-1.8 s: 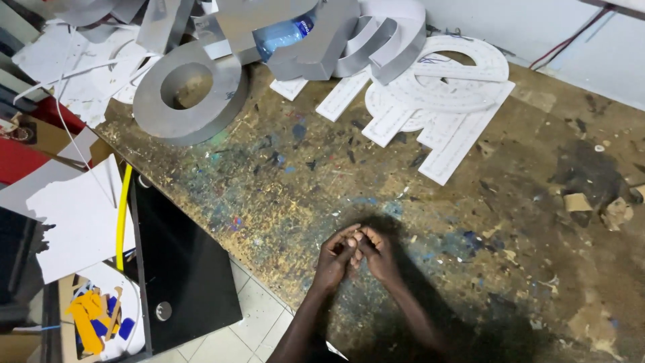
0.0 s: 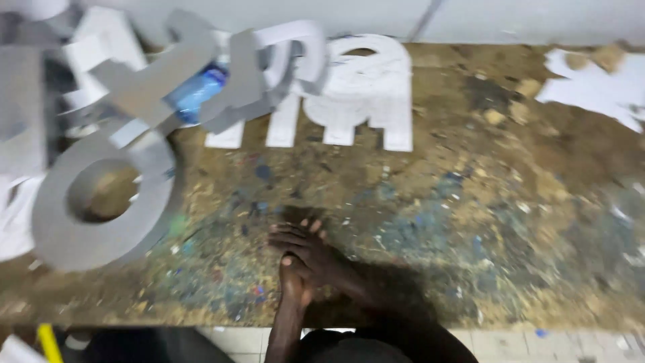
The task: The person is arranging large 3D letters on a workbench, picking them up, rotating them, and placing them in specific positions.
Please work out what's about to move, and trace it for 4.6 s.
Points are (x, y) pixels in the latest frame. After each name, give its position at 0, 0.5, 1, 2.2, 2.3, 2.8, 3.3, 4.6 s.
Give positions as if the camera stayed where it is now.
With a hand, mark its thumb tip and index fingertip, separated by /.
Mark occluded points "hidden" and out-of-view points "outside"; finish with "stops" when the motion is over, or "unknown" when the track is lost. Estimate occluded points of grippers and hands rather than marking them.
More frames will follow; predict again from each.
stack of white 3D letters topped by an S: hidden outside outside outside outside outside outside (634, 161)
left hand: (287, 259)/(282, 250) (426, 274)/(434, 264) (624, 325)/(612, 311) outside outside outside outside (634, 224)/(587, 217)
right hand: (313, 250)/(310, 232) (438, 256)/(432, 242) (631, 312)/(613, 299) outside outside outside outside outside

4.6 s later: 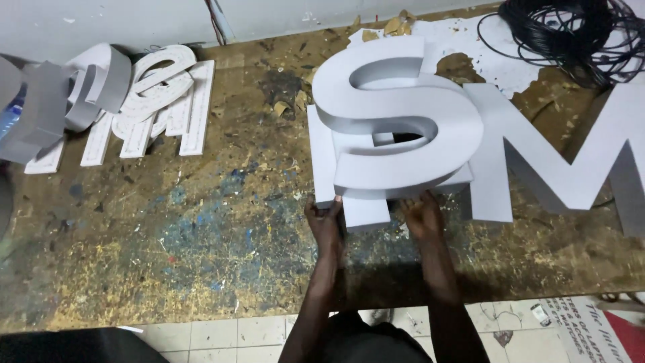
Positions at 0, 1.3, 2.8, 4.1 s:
crumpled brown tape scraps: (292, 104) (287, 84) (386, 3) outside
left hand: (342, 197)/(323, 194) (273, 85)/(274, 79) (364, 12)/outside (342, 8)/(338, 2)
right hand: (421, 189)/(420, 188) (278, 92)/(283, 93) (388, 18)/outside (385, 6)/outside

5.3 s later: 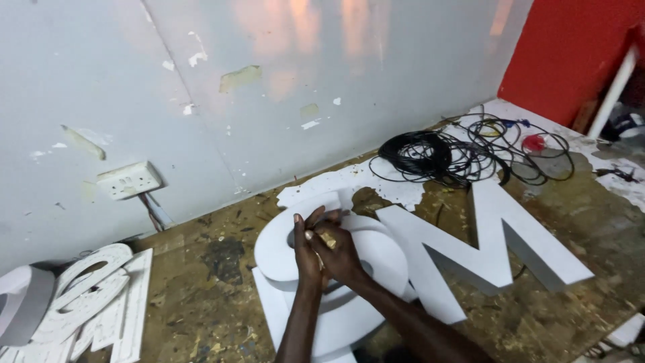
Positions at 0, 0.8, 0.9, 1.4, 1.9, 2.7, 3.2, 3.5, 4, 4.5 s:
stack of white 3D letters topped by an S: (331, 280) (331, 280) (331, 280) (331, 280) (331, 280) (331, 280) (331, 280) (343, 275) (323, 242) (315, 215)
crumpled brown tape scraps: (326, 239) (338, 352) outside outside hidden hidden hidden hidden hidden hidden
left hand: (297, 212)/(315, 205) (334, 358)/(306, 333) outside outside unknown
right hand: (308, 232)/(309, 233) (347, 330)/(330, 314) outside outside outside outside outside/(415, 350) (399, 317)/(419, 296) (366, 287)/(395, 262) (356, 259)/(380, 242)

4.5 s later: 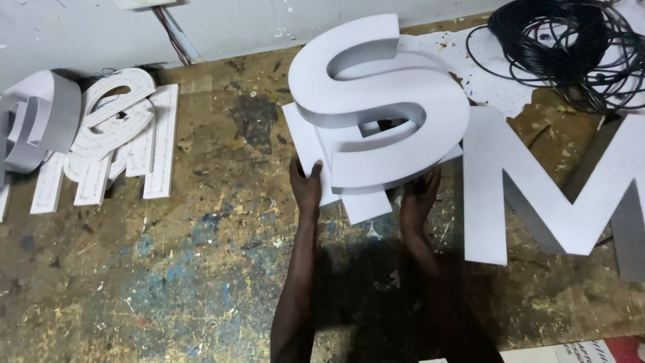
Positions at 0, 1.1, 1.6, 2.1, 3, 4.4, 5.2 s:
stack of white 3D letters topped by an S: (375, 116) (398, 72) (377, 67) (375, 58) (361, 64) stops
large white 3D letter M: (569, 207) (569, 207) (569, 207) (576, 212) (474, 235) (310, 204) (310, 204)
left hand: (317, 161)/(296, 151) (325, 91)/(311, 90) (346, 133)/(327, 116) (340, 140)/(323, 138) (404, 326)/(392, 293) (101, 276)/(114, 265) outside/(17, 253)
right hand: (404, 177)/(442, 165) (395, 147)/(429, 134) (400, 147)/(414, 128) (454, 225)/(477, 213) (382, 352)/(412, 330) (123, 268)/(125, 254) outside

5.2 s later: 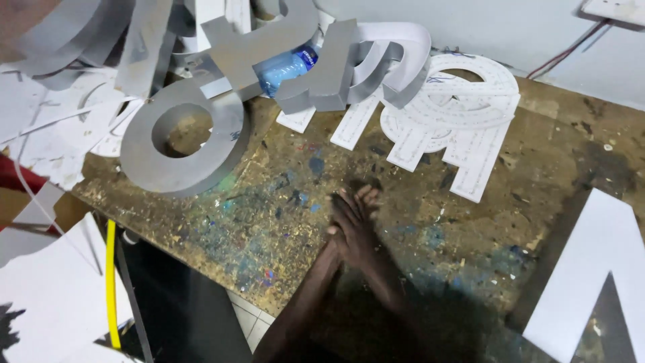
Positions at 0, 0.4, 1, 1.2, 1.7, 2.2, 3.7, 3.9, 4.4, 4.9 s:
grey 3D letter r: (324, 73) (324, 73) (330, 79) (328, 126) (354, 214) (373, 235) (419, 243) stops
hollow 3D letter g, white inside with grey sides: (390, 63) (390, 63) (390, 63) (390, 63) (390, 63) (390, 63) (379, 63) (385, 54) (370, 77) (367, 81)
flat white letter e: (466, 93) (466, 93) (466, 93) (466, 93) (466, 93) (466, 93) (459, 104) (445, 111) (506, 115) (512, 149)
left hand: (344, 196)/(361, 189) (288, 138)/(300, 137) (280, 103)/(300, 118) (269, 145)/(278, 146) (309, 184)/(304, 208) (383, 173)/(390, 170) (414, 94)/(392, 75) (393, 89)/(379, 70) (338, 119)/(337, 86) (319, 134)/(322, 105)
right hand: (336, 227)/(338, 195) (320, 171)/(338, 162) (319, 166)/(339, 160) (325, 168)/(341, 165) (424, 224)/(440, 213) (346, 279)/(381, 224) (409, 136)/(433, 106) (407, 141)/(429, 113) (459, 137)/(482, 115) (394, 150)/(404, 116)

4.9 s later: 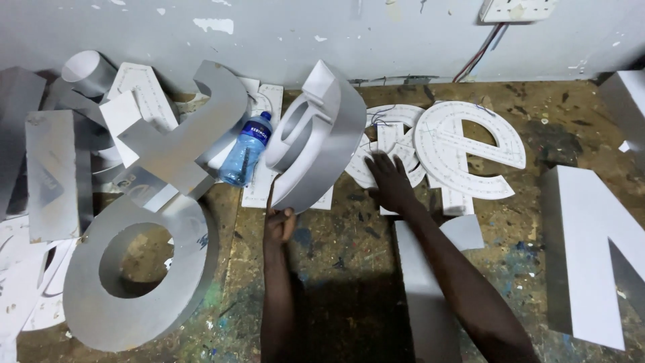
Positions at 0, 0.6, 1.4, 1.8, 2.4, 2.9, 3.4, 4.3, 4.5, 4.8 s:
large white 3D letter M: (600, 252) (600, 252) (600, 252) (600, 252) (600, 252) (600, 252) (600, 252) (600, 252) (600, 252) outside
grey 3D letter r: (431, 272) (431, 272) (431, 272) (431, 272) (418, 280) (308, 347) (319, 301) stops
hollow 3D letter g, white inside with grey sides: (315, 136) (287, 175) (268, 256) (323, 288) (323, 306) (254, 317) (345, 303) (467, 329) (470, 325) outside
flat white letter t: (365, 161) (353, 213) outside outside outside outside outside outside outside outside
left hand: (291, 209)/(281, 178) (255, 271)/(254, 251) (228, 341)/(221, 299) outside/(280, 311) outside/(290, 344) outside/(224, 353) outside/(296, 328) outside/(423, 358) outside/(423, 343) outside
right hand: (368, 192)/(364, 158) (358, 236)/(372, 199) outside/(328, 337) outside/(365, 354) outside/(419, 339) outside/(308, 349) outside outside/(525, 353) outside outside

